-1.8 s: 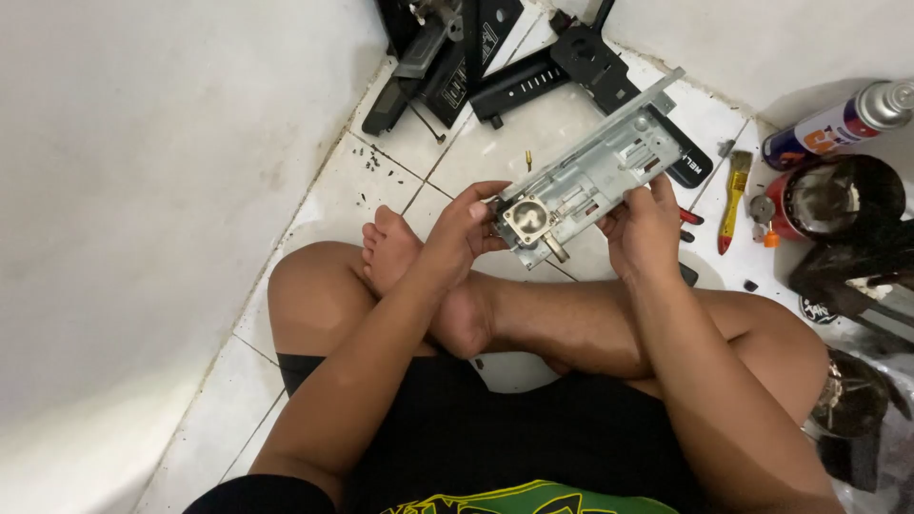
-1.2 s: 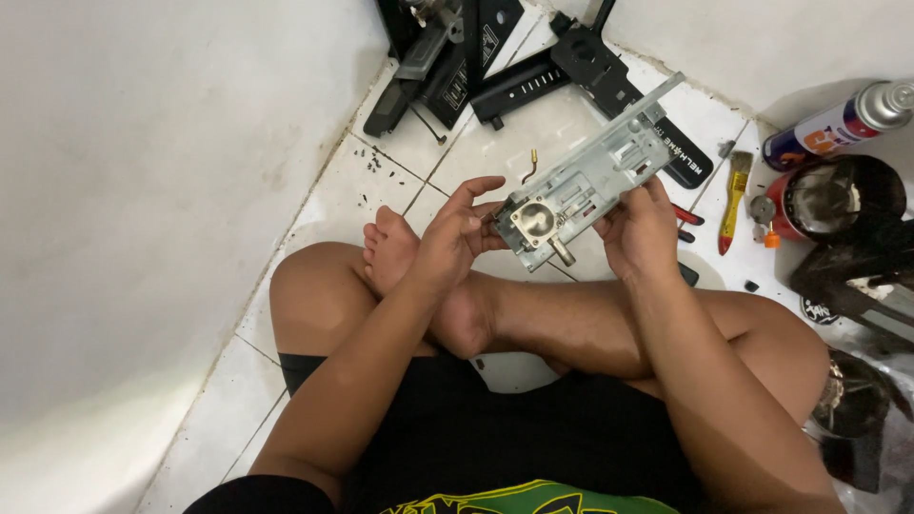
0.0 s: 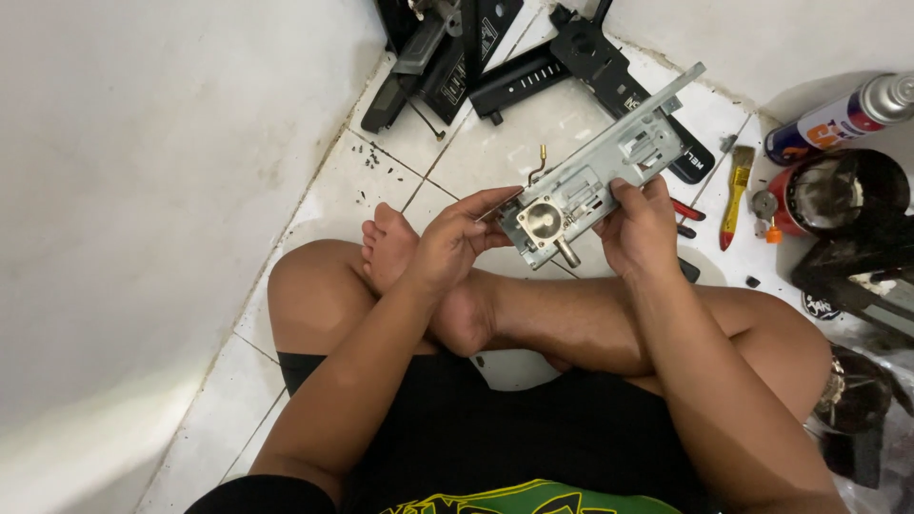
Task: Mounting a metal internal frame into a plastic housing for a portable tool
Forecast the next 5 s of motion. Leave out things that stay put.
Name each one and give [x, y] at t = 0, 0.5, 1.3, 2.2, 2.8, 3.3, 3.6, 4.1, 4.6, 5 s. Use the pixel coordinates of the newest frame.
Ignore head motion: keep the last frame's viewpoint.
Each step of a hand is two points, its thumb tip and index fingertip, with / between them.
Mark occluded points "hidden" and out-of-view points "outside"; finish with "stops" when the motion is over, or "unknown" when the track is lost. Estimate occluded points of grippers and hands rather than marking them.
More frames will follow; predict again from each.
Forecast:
silver metal frame with gas valve: [598, 174] [598, 173] [595, 172] [595, 173] [591, 178] [587, 179] [584, 180] [581, 183] [576, 183] [572, 186]
left hand: [477, 232]/[517, 188] [478, 230]/[517, 188] [473, 201]/[517, 192] [485, 219]/[512, 184] [483, 221]/[507, 187] [487, 207]/[501, 194] [490, 206]/[509, 194] [495, 207]/[516, 195] stops
right hand: [619, 184]/[630, 169] [618, 184]/[630, 170] [617, 183]/[633, 165] [617, 184]/[631, 167] [610, 190]/[621, 174] [609, 191]/[618, 179] [608, 191]/[616, 182] [603, 191]/[614, 185] [602, 189]/[617, 183] [598, 190]/[610, 192]

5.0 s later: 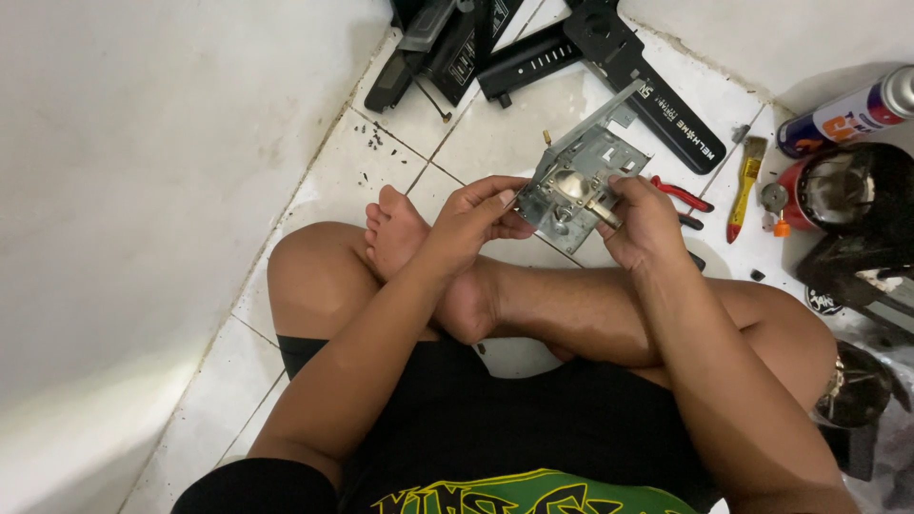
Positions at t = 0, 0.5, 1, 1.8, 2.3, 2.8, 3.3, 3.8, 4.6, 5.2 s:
silver metal frame with gas valve: [586, 171] [589, 170] [595, 168] [599, 168] [609, 162] [606, 165] [608, 167] stops
left hand: [509, 194]/[529, 183] [510, 197]/[528, 185] [527, 213]/[525, 190] [519, 204]/[519, 191] [504, 200]/[516, 165] [499, 192]/[518, 166] [506, 207]/[522, 167] [507, 195]/[527, 169] [497, 204]/[521, 174] [501, 213]/[521, 169]
right hand: [612, 177]/[623, 179] [614, 179]/[625, 177] [618, 181]/[630, 170] [618, 183]/[632, 169] [630, 180]/[642, 170] [629, 183]/[639, 169] [631, 181]/[643, 167] [635, 178]/[650, 158] [633, 179]/[644, 162] [633, 181]/[644, 165]

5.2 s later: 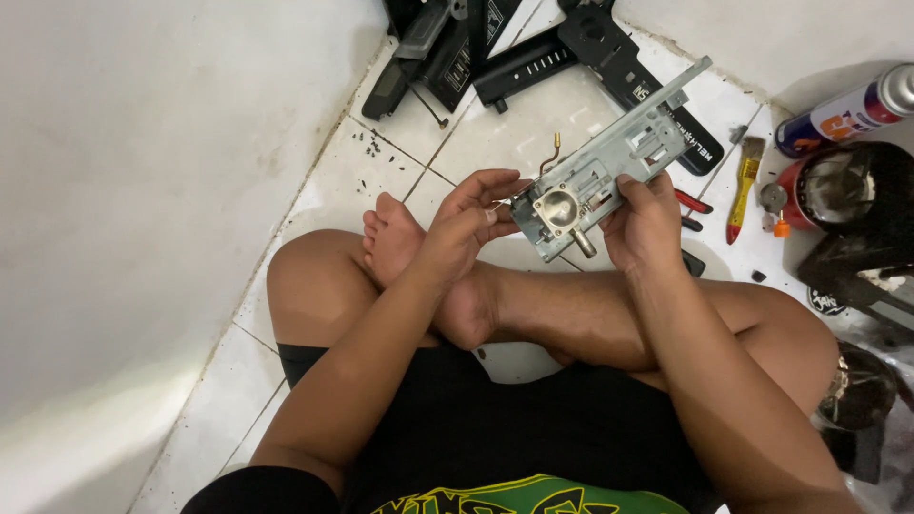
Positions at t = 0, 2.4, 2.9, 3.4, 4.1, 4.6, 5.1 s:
silver metal frame with gas valve: [606, 167] [613, 147] [609, 145] [608, 144] [612, 148] [602, 155] [667, 138]
right hand: [625, 181]/[636, 165] [636, 162]/[658, 143] [632, 161]/[655, 140] [632, 162]/[655, 140] [631, 165]/[649, 146] [626, 171]/[641, 152] [684, 158]/[708, 146]

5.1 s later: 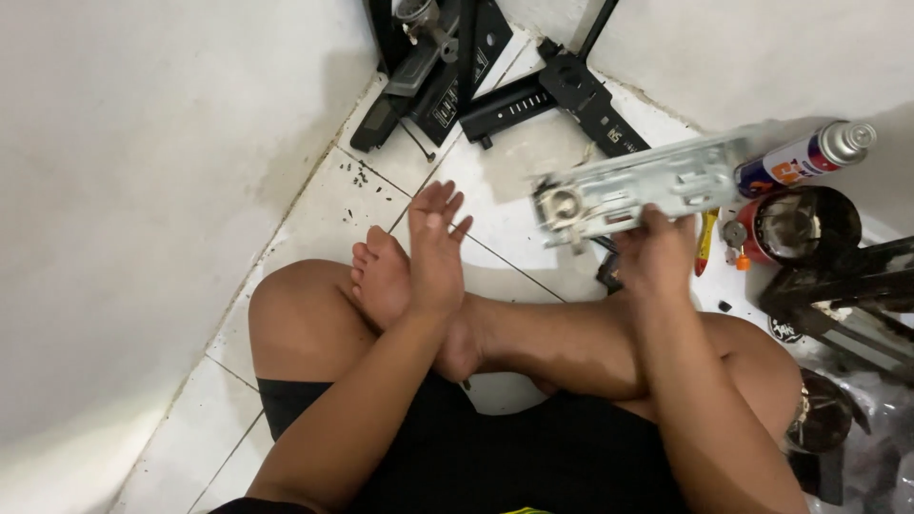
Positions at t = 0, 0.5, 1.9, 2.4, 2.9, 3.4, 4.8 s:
silver metal frame with gas valve: [637, 190] [539, 175] [538, 231] [538, 231] [538, 231] [538, 231] [578, 121]
flat black panel with white logo: [610, 128] [610, 128] [610, 128] [610, 128] [610, 128] [648, 144] [864, 55]
left hand: [434, 210]/[438, 183] [368, 181]/[368, 154] [467, 288]/[466, 263] [318, 326]/[315, 297] [546, 323]/[567, 292] [523, 214]/[510, 172] [493, 172]/[513, 134]
right hand: [653, 207]/[672, 197] [565, 185]/[585, 175] [536, 380]/[545, 318] [679, 440]/[614, 287] outside/[696, 435] [662, 166]/[699, 129] [765, 125]/[833, 82]

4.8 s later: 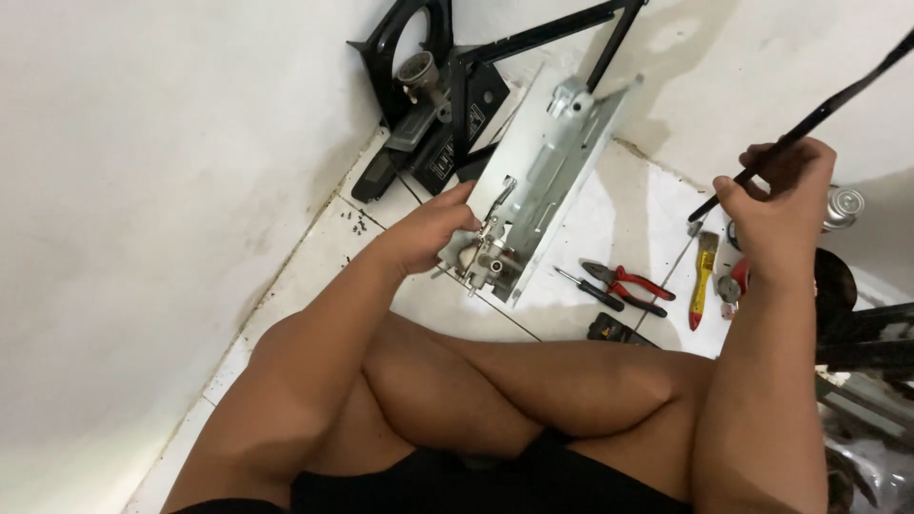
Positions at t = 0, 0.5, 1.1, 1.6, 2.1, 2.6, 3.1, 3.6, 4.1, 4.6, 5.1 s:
silver metal frame with gas valve: [531, 186] [465, 124] [465, 177] [485, 213] [488, 178] [403, 123] [381, 141] [512, 226] [526, 241] [523, 254] [528, 252]
flat black panel with white logo: [807, 126] [817, 88] [609, 199] [561, 226] [634, 211] [641, 183] [614, 213] [617, 226] stops
left hand: [468, 224]/[492, 188] [407, 185]/[457, 171] [411, 163]/[456, 171] [453, 174]/[470, 204] [451, 197]/[455, 171] [412, 206]/[392, 137] [404, 172]/[380, 152] [504, 264]/[482, 206] [526, 253]/[513, 221] [525, 252]/[510, 238] [439, 222]/[422, 225]
right hand: [726, 184]/[783, 148] [704, 175]/[772, 129] [640, 196]/[656, 136] [602, 201]/[593, 152] [607, 195]/[648, 139] [654, 230]/[669, 182] [642, 240]/[650, 207] [645, 235]/[648, 218] [642, 239]/[646, 220] [640, 238]/[645, 210] [629, 246]/[646, 211]

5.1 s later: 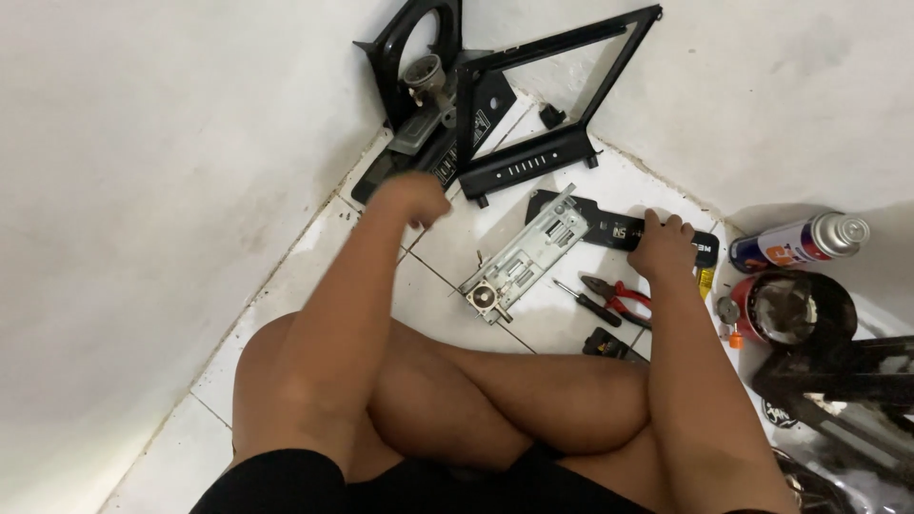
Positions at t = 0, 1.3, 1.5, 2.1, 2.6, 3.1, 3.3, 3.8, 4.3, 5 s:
silver metal frame with gas valve: [526, 257] [526, 257] [526, 257] [526, 257] [526, 257] [526, 257] [526, 257] [547, 243] [500, 120] [421, 129]
flat black panel with white logo: [623, 231] [627, 226] [628, 226] [633, 223] [632, 224] [636, 226] [637, 226] [648, 221] [663, 183] [675, 202]
grey metal burner assembly: [426, 103] [453, 71] [456, 66] [447, 86] [449, 99] stops
left hand: [446, 220]/[428, 223] [441, 89]/[448, 90] [433, 93]/[444, 84] [448, 106]/[461, 108] [461, 143]/[439, 132] [469, 176]/[465, 196] [523, 254]/[507, 225] [531, 236]/[530, 223] [453, 131]/[481, 123] [364, 134]/[414, 118]
right hand: [634, 252]/[652, 217] [626, 245]/[646, 205] [625, 243]/[645, 206] [625, 247]/[629, 205] [619, 243]/[626, 203] [622, 242]/[626, 202] [627, 241]/[627, 203] [633, 235]/[646, 197] [652, 210]/[668, 161] [655, 220]/[711, 143]

